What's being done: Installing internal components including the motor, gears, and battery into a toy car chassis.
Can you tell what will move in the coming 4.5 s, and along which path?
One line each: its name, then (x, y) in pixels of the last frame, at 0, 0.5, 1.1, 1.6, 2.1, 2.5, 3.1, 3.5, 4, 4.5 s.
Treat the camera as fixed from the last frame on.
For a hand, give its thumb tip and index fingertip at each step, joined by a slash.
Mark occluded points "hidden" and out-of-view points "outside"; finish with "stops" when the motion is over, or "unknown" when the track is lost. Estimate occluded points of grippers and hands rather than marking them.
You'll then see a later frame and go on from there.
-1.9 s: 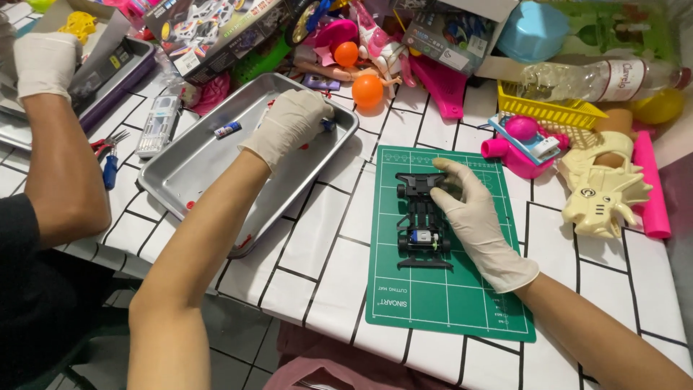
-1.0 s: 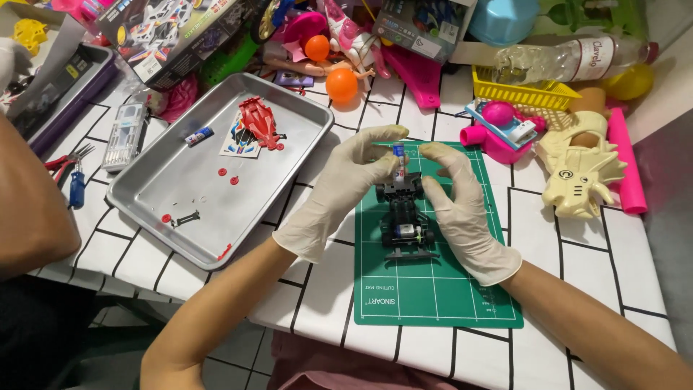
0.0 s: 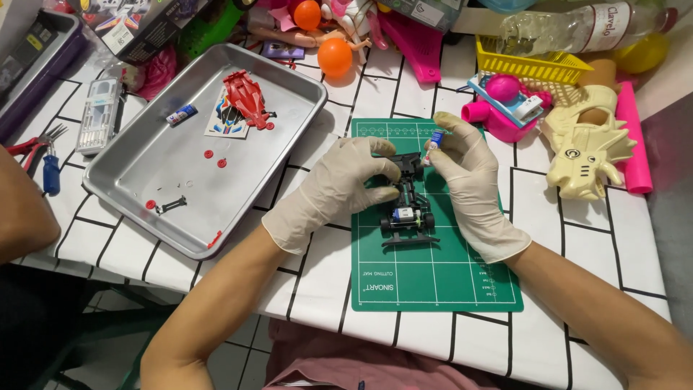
blue and white AA battery: (433, 146) (427, 156) (423, 163) (419, 164) (419, 165) (419, 164) (431, 153) (437, 162) (425, 217) (418, 222)
left hand: (396, 188)/(397, 175) (396, 201)/(399, 180) (396, 203)/(402, 177) (395, 205)/(397, 158) (396, 206)/(396, 159) (394, 205)/(390, 172) (395, 190)/(393, 162) (401, 163)/(399, 131) (411, 163)/(405, 133) (403, 170)/(404, 126)
right hand: (431, 146)/(439, 113) (426, 155)/(429, 124) (422, 162)/(418, 135) (426, 167)/(395, 179) (426, 173)/(396, 178) (423, 171)/(399, 174) (431, 154)/(423, 136) (442, 162)/(432, 123) (434, 215)/(390, 153) (423, 224)/(380, 153)

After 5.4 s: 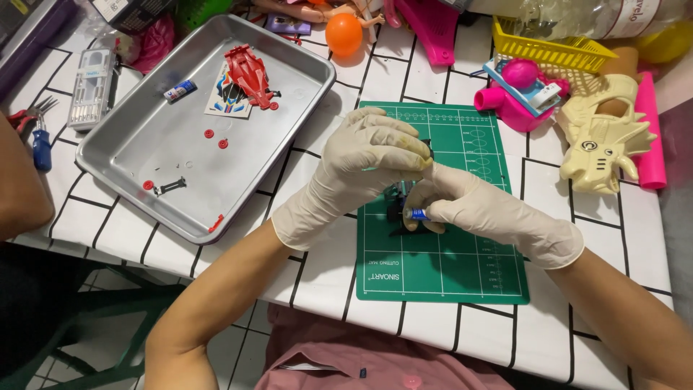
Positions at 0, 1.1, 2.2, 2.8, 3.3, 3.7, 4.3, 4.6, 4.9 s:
blue and white AA battery: (421, 216) hidden (448, 145) (424, 161) (412, 174) (407, 174) stops
left hand: (429, 177)/(425, 168) (464, 186)/(465, 193) (398, 173)/(407, 133) (396, 177)/(403, 132) stops
right hand: (436, 216)/(390, 171) (422, 179)/(421, 163) (455, 137)/(452, 118) (428, 163)/(435, 147) (411, 182)/(416, 178) (411, 188)/(412, 188) (416, 186)/(407, 188) stops

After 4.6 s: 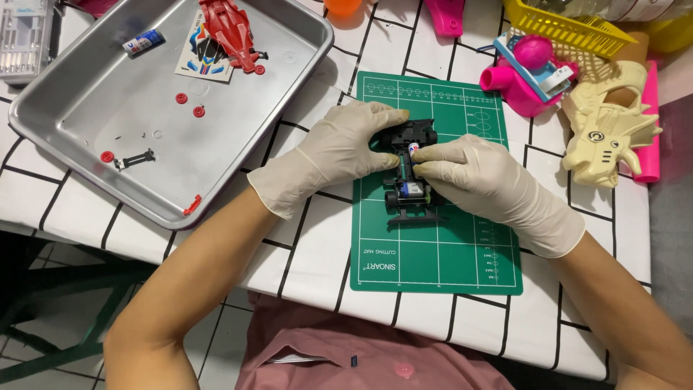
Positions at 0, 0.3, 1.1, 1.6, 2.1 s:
left hand: (395, 159)/(406, 113) (395, 158)/(407, 114) (404, 169)/(409, 120) (414, 206)/(409, 169) (417, 205)/(415, 171)
right hand: (425, 170)/(418, 170) (424, 172)/(417, 170) (427, 161)/(423, 155) stops

